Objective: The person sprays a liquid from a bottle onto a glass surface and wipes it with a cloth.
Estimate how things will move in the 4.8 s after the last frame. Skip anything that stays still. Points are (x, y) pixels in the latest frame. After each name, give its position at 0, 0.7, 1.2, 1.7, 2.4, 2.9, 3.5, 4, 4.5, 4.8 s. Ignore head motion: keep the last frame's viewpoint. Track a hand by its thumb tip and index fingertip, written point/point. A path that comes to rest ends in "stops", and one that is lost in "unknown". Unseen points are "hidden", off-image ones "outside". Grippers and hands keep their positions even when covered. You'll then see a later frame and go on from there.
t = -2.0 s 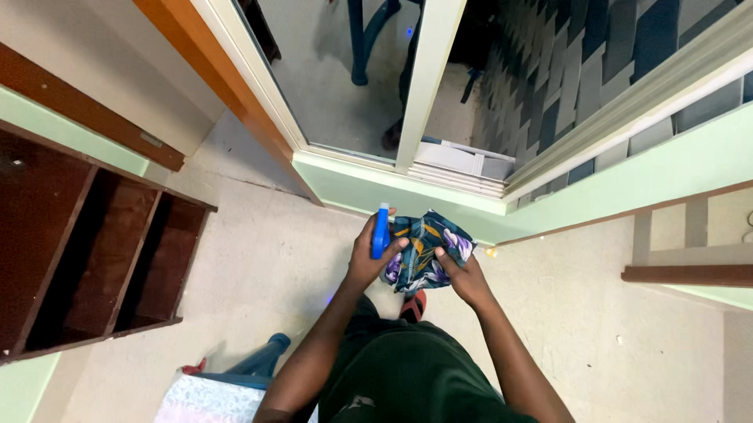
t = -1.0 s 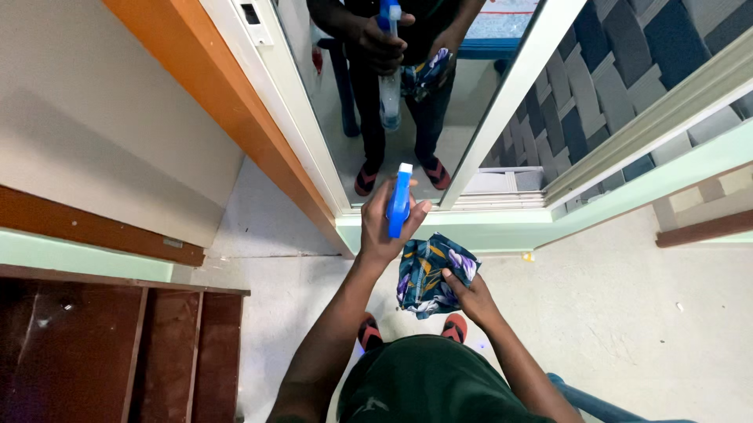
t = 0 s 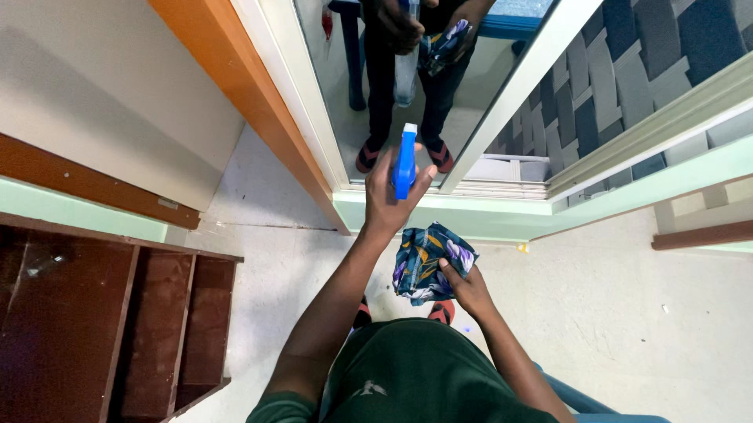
spray bottle with blue trigger head: (405, 166) (388, 166) (431, 176) (416, 176) (381, 188) (410, 212) (485, 196) (586, 172) (652, 197) (600, 201)
teal floral cloth: (432, 263) (428, 259) (427, 267) (434, 268) (427, 268) (437, 268) (463, 265) (507, 277) (530, 283) (528, 281)
left hand: (432, 170)/(415, 154) (417, 155)/(398, 155) (459, 168)/(439, 154) (450, 165)/(428, 157) (405, 186)/(388, 174) (425, 215)/(408, 203) (505, 188)/(491, 164) (612, 168)/(598, 148) (675, 197)/(659, 173) (624, 205)/(613, 187)
right hand: (441, 261)/(439, 253) (439, 258)/(436, 251) (436, 264)/(432, 255) (444, 267)/(441, 257) (436, 268)/(434, 260) (446, 267)/(443, 261) (474, 263)/(468, 256) (520, 277)/(513, 269) (542, 281)/(535, 270) (541, 279)/(532, 269)

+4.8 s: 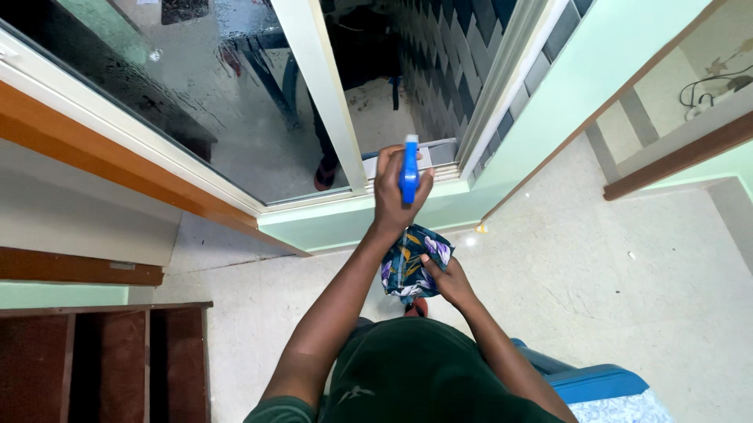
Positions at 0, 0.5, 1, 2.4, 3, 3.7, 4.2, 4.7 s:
spray bottle with blue trigger head: (409, 173) (320, 185) (336, 153) (471, 113) (465, 106) (395, 164) (438, 185) (419, 192)
teal floral cloth: (415, 262) (392, 182) (357, 125) (483, 151) (460, 202) (448, 240) (454, 246) (457, 247)
white-framed sliding glass window pane: hidden hidden (240, 73) (392, 23) (413, 69) stops
left hand: (431, 171)/(416, 157) (340, 178)/(323, 168) (355, 150)/(337, 137) (481, 123)/(477, 106) (483, 98)/(470, 87) (410, 143)/(395, 134) (450, 180)/(436, 171) (431, 188)/(415, 179)
right hand: (423, 257)/(420, 249) (393, 146)/(388, 163) (342, 95)/(336, 83) (494, 124)/(494, 123) (468, 174)/(468, 171) (449, 213)/(448, 210) (456, 220)/(455, 217) (458, 222)/(458, 219)

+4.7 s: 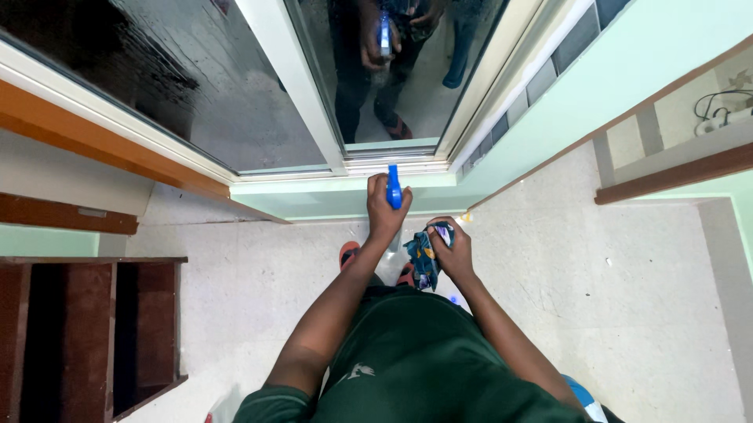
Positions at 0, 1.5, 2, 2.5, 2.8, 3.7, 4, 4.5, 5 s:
spray bottle with blue trigger head: (394, 192) (397, 141) (358, 192) (285, 308) (230, 388) outside outside outside hidden
teal floral cloth: (425, 255) (424, 251) (397, 263) (326, 312) (274, 370) outside outside (311, 317) (288, 222)
left hand: (407, 189)/(391, 177) (422, 125)/(403, 113) (378, 186)/(362, 172) (295, 297)/(274, 293) (231, 371)/(210, 379) outside outside (299, 320)/(270, 319) (251, 221)/(241, 207)
right hand: (431, 229)/(431, 226) (429, 224)/(430, 220) (395, 236)/(395, 230) (305, 297)/(294, 283) (250, 369)/(232, 358) outside outside (281, 307)/(289, 298) (325, 216)/(319, 203)

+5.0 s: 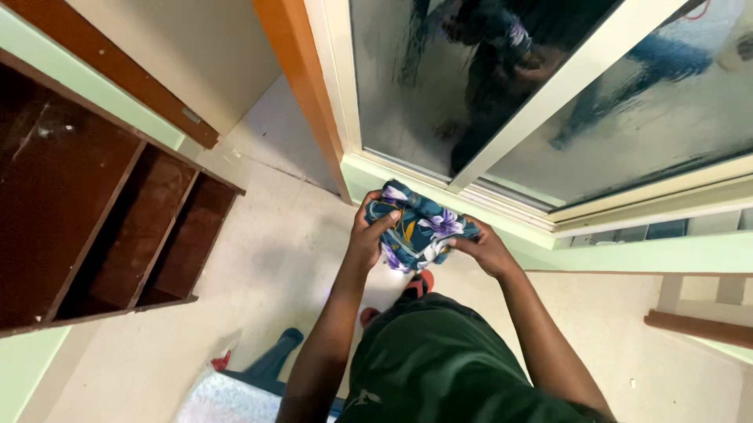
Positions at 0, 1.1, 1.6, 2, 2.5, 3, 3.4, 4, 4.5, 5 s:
teal floral cloth: (418, 228) (415, 92) outside outside (484, 22) (496, 15) outside outside outside (505, 4)
left hand: (396, 213)/(389, 195) (407, 72)/(401, 20) outside outside (469, 15)/outside (492, 10)/outside outside outside outside (490, 12)/outside
right hand: (449, 240)/(445, 223) (417, 114)/(452, 79) (492, 28)/outside (485, 13)/outside (460, 50)/outside (471, 37)/outside (402, 10)/outside (437, 1)/outside outside (491, 24)/outside

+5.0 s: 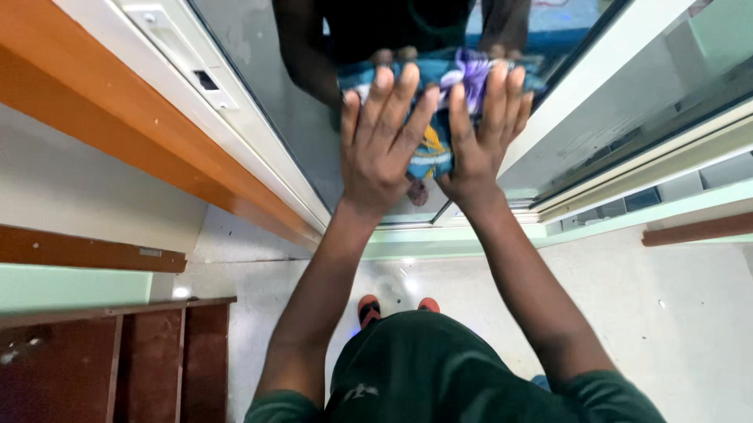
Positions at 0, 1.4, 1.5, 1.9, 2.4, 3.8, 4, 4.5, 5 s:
teal floral cloth: (435, 118) (403, 152) (437, 130) (421, 204) (444, 172) (437, 199) (421, 217) (352, 209) (387, 227)
left hand: (426, 130)/(430, 96) (405, 175)/(393, 145) (434, 153)/(434, 119) (401, 210)/(428, 194) (430, 178)/(455, 160) (421, 212)/(444, 194) (406, 229)/(425, 214) (336, 219)/(353, 195) (373, 241)/(388, 219)
right hand: (428, 131)/(457, 88) (409, 162)/(414, 135) (425, 142)/(458, 111) (422, 209)/(437, 188) (437, 174)/(466, 159) (431, 205)/(452, 190) (406, 234)/(431, 217) (357, 218)/(364, 190) (396, 246)/(390, 216)

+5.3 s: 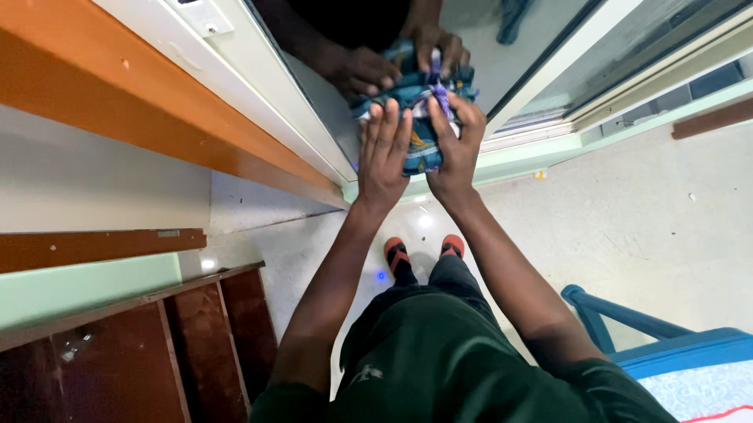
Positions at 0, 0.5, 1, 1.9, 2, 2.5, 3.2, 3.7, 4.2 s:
teal floral cloth: (418, 127) (392, 164) (446, 163) (382, 177) (373, 178) (367, 160) (426, 164) (385, 174) (462, 130)
left hand: (405, 142)/(406, 117) (383, 186)/(381, 160) (434, 183)/(441, 154) (376, 193)/(379, 175) (367, 197)/(369, 179) (364, 177)/(360, 153) (412, 186)/(419, 162) (374, 197)/(371, 173) (441, 164)/(442, 124)
right hand: (421, 132)/(431, 102) (403, 172)/(384, 154) (458, 173)/(454, 148) (384, 177)/(396, 153) (375, 181)/(385, 162) (380, 169)/(381, 141) (440, 168)/(437, 156) (405, 182)/(395, 166) (469, 130)/(479, 112)

